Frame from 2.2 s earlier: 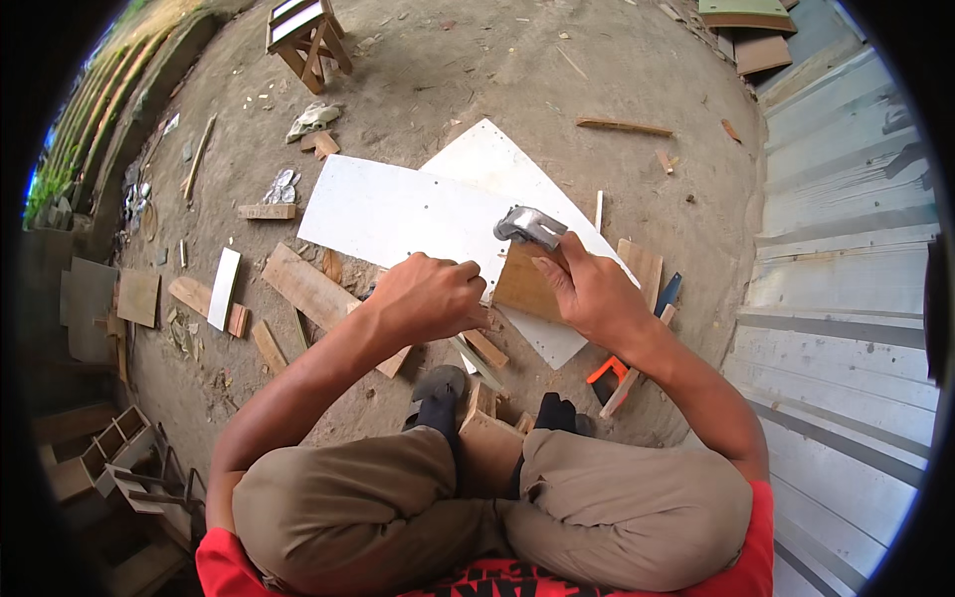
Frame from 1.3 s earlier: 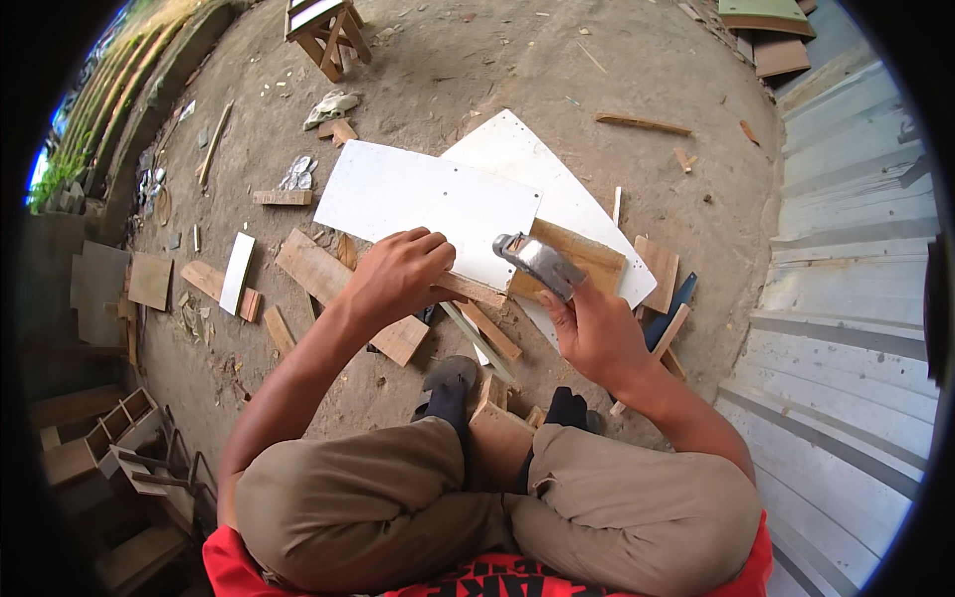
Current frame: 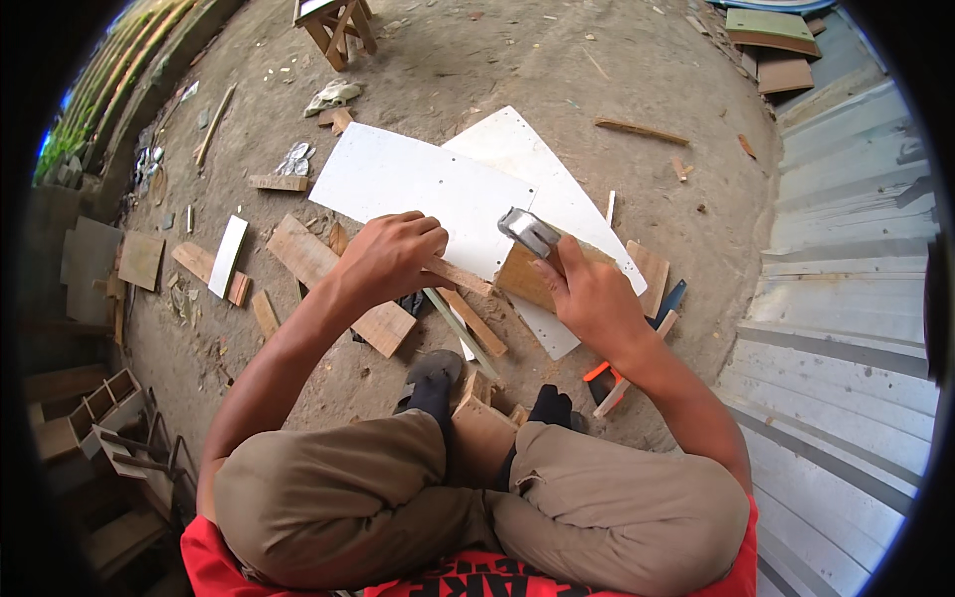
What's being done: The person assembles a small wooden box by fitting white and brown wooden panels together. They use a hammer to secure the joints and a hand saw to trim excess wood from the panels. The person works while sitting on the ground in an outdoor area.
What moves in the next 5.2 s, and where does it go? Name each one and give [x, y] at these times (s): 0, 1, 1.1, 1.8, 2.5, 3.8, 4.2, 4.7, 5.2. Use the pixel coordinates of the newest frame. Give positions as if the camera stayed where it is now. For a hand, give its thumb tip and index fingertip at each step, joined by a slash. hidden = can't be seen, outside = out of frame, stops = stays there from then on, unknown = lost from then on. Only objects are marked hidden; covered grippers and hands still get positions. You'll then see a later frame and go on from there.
claw hammer with wooden handle: [537, 239] [587, 302] [587, 302] [587, 302] [587, 302] [587, 302] [587, 302] [587, 302] [585, 251]
white and brown wooden box assembly: [448, 206] [454, 208] [447, 206] [461, 209] [461, 209] [461, 209] [461, 209] [461, 209] [462, 220]
long brown wooden plank: [328, 276] [328, 276] [328, 276] [313, 286] [180, 257] [282, 297] [333, 282] [342, 302] [342, 302]
small square wood block: [353, 284] [353, 284] [353, 284] [353, 284] [251, 253] [300, 349] stops
left hand: [433, 282]/[432, 253] [315, 265]/[313, 265] [339, 309]/[334, 316] [348, 325]/[357, 337] [258, 339]/[276, 334] [294, 297]/[322, 281] [329, 293]/[339, 290] [367, 223]/[346, 191] [469, 301]/[433, 255]
right hand: [543, 268]/[561, 253] [438, 298]/[427, 237] [455, 300]/[434, 245] [399, 258]/[368, 213] [252, 263]/[255, 189] [333, 263]/[345, 219] [406, 317]/[412, 229] [550, 200]/[571, 175] [569, 253]/[602, 231]

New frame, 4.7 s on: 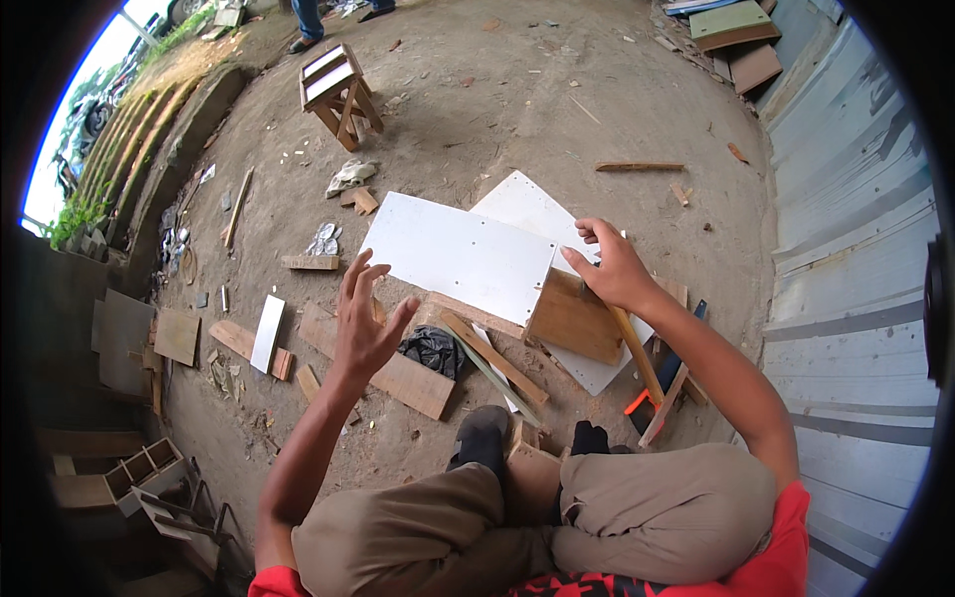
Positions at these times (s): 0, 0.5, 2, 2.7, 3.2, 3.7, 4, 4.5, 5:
claw hammer with wooden handle: [628, 334] [605, 293] [610, 275] stops
white and brown wooden box assembly: [500, 276] [492, 283] [375, 280] [390, 288] [400, 314] [388, 285] [388, 289] [414, 301] [420, 288]
left hand: [410, 296]/[386, 269] [509, 354]/[472, 318] [267, 339]/[293, 309] [284, 330]/[323, 305] [318, 316]/[334, 301] [302, 325]/[306, 298] [300, 326]/[300, 290] [303, 337]/[292, 283] [359, 338]/[317, 283]
right hand: [565, 254]/[580, 227] [591, 298]/[617, 272] [544, 322]/[523, 301] [543, 352]/[528, 335] [544, 360]/[539, 329] [567, 313]/[569, 292] [553, 324]/[548, 310] [482, 410]/[485, 329] [488, 353]/[487, 312]

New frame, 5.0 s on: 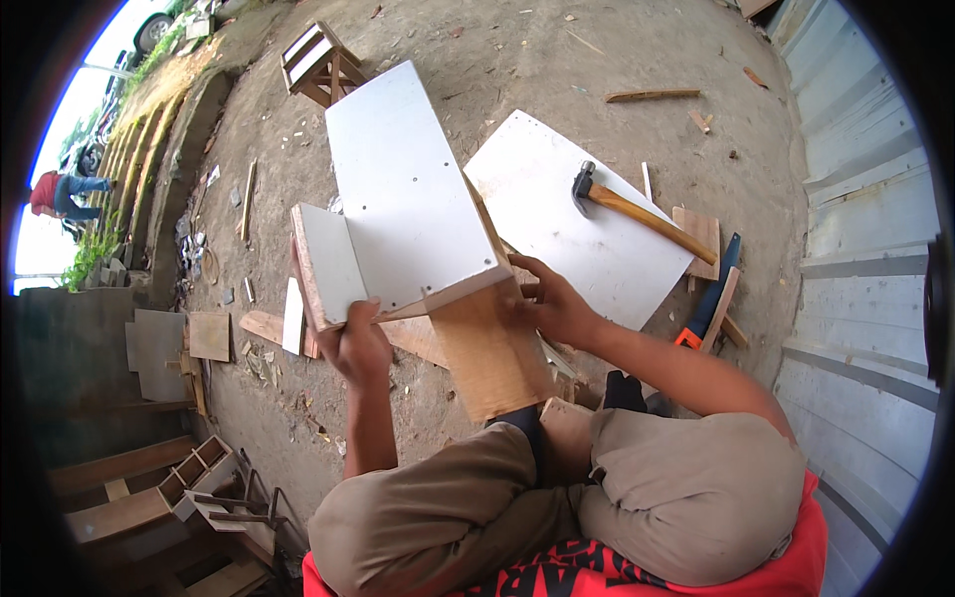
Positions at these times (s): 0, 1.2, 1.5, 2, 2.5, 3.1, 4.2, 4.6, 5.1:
white and brown wooden box assembly: [430, 246] [512, 204] [498, 193] [488, 179] [502, 178] stops
long brown wooden plank: [415, 336] [415, 336] [415, 336] [415, 336] [415, 336] [382, 335] [397, 335] [372, 336] [366, 346]
left hand: [366, 310]/[318, 261] [525, 264]/[446, 235] [528, 239]/[443, 217] [458, 230]/[396, 194] [477, 304]/[464, 296] [433, 373]/[426, 368] [414, 435]/[420, 430] [409, 427]/[416, 425] [348, 355]/[377, 340]
right hand: [509, 307]/[505, 263] [568, 341]/[578, 272] [581, 311]/[572, 246] [554, 282]/[558, 232] [584, 274]/[596, 228] [461, 366]/[453, 326] [467, 368]/[486, 336] [434, 353]/[441, 344] [480, 361]/[468, 345]

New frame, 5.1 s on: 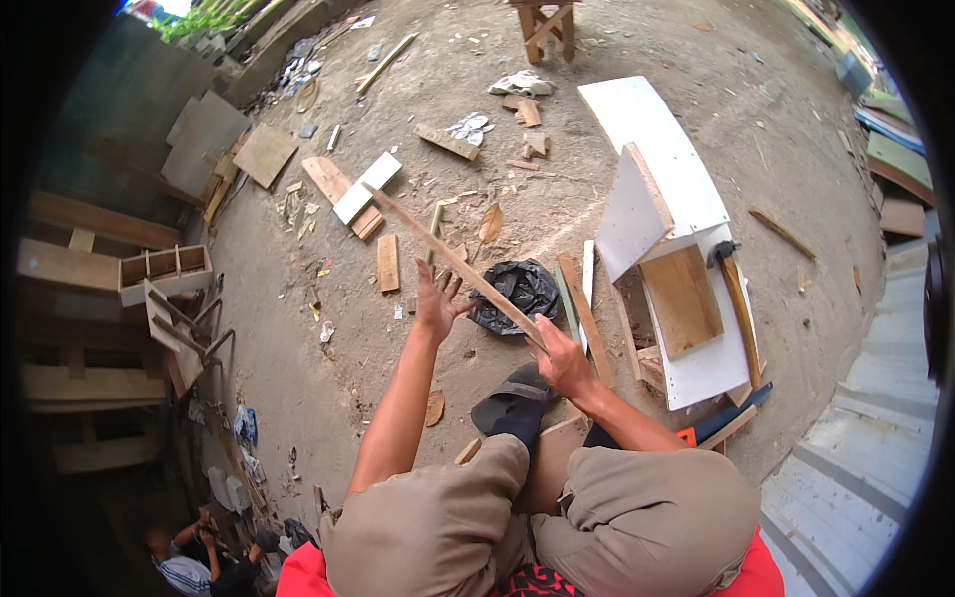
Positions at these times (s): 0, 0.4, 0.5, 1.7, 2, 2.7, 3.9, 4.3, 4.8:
white and brown wooden box assembly: [664, 216] [664, 216] [664, 216] [664, 216] [664, 216] [521, 253] [518, 211] [531, 223] [530, 211]
long brown wooden plank: [455, 266] [439, 258] [432, 254] [530, 281] [630, 199] [713, 304] [663, 338] [660, 334] [658, 344]
left hand: [412, 261]/[439, 265] [419, 257]/[424, 240] [415, 257]/[419, 236] [462, 257]/[501, 245] [506, 187]/[555, 195] [448, 235]/[452, 238] [421, 205]/[431, 204] [440, 212]/[449, 213] [433, 202]/[444, 200]
right hand: [535, 345]/[534, 324] [578, 353]/[579, 319] [584, 343]/[584, 310] [604, 381]/[603, 345] [667, 372]/[671, 346] [714, 406]/[720, 393] [671, 359]/[679, 344] [670, 367]/[679, 353] [663, 368]/[673, 356]

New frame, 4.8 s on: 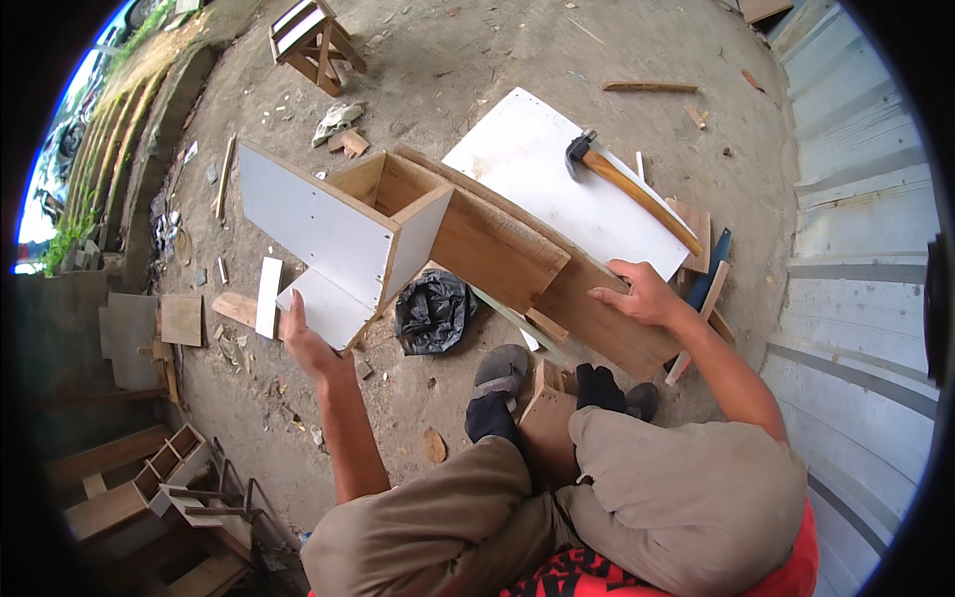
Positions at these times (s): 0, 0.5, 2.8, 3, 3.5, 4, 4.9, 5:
white and brown wooden box assembly: [380, 239] [414, 213] [435, 215] [436, 214] [437, 210] [430, 213] [443, 208] [450, 204]
long brown wooden plank: [564, 284] [586, 282] [602, 298] [601, 303] stops
left hand: [292, 293]/[305, 281] [310, 249]/[321, 254] [365, 279]/[363, 248] [364, 280]/[360, 248] [362, 281]/[357, 248] [361, 288]/[354, 250] [366, 268]/[365, 242] [370, 263]/[371, 241]
right hand: [591, 298]/[600, 278] [614, 245]/[631, 269] [609, 285]/[629, 278] [592, 278]/[606, 257] [583, 268]/[607, 263] [580, 266]/[614, 271] [578, 275]/[609, 252] [578, 276]/[611, 242]

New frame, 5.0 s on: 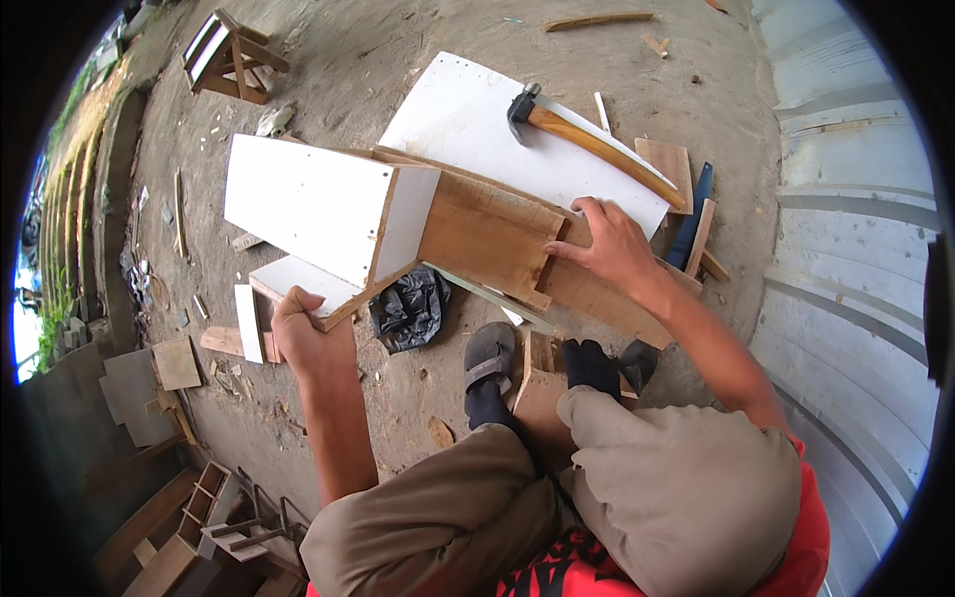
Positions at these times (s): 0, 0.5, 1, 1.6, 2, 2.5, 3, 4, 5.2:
white and brown wooden box assembly: [376, 221] [373, 193] [376, 193] [380, 206] [382, 203] [376, 203] [376, 206] [387, 204] [379, 178]
long brown wooden plank: [575, 281] [604, 275] [615, 264] [612, 266] [609, 267] [606, 265] [621, 262] [623, 274] [605, 283]
left hand: [315, 299]/[311, 273] [335, 242]/[283, 236] [335, 257]/[288, 229] [320, 283]/[311, 264] [305, 289]/[303, 270] [301, 296]/[299, 283] [323, 289]/[304, 291] [312, 253]/[322, 260] [336, 206]/[302, 190]
right hand: [546, 254]/[580, 205] [516, 278]/[519, 178] [516, 280]/[522, 184] [501, 296]/[513, 205] [498, 297]/[508, 211] [499, 300]/[508, 215] [518, 300]/[556, 184] [530, 297]/[561, 202] [528, 285]/[555, 207]

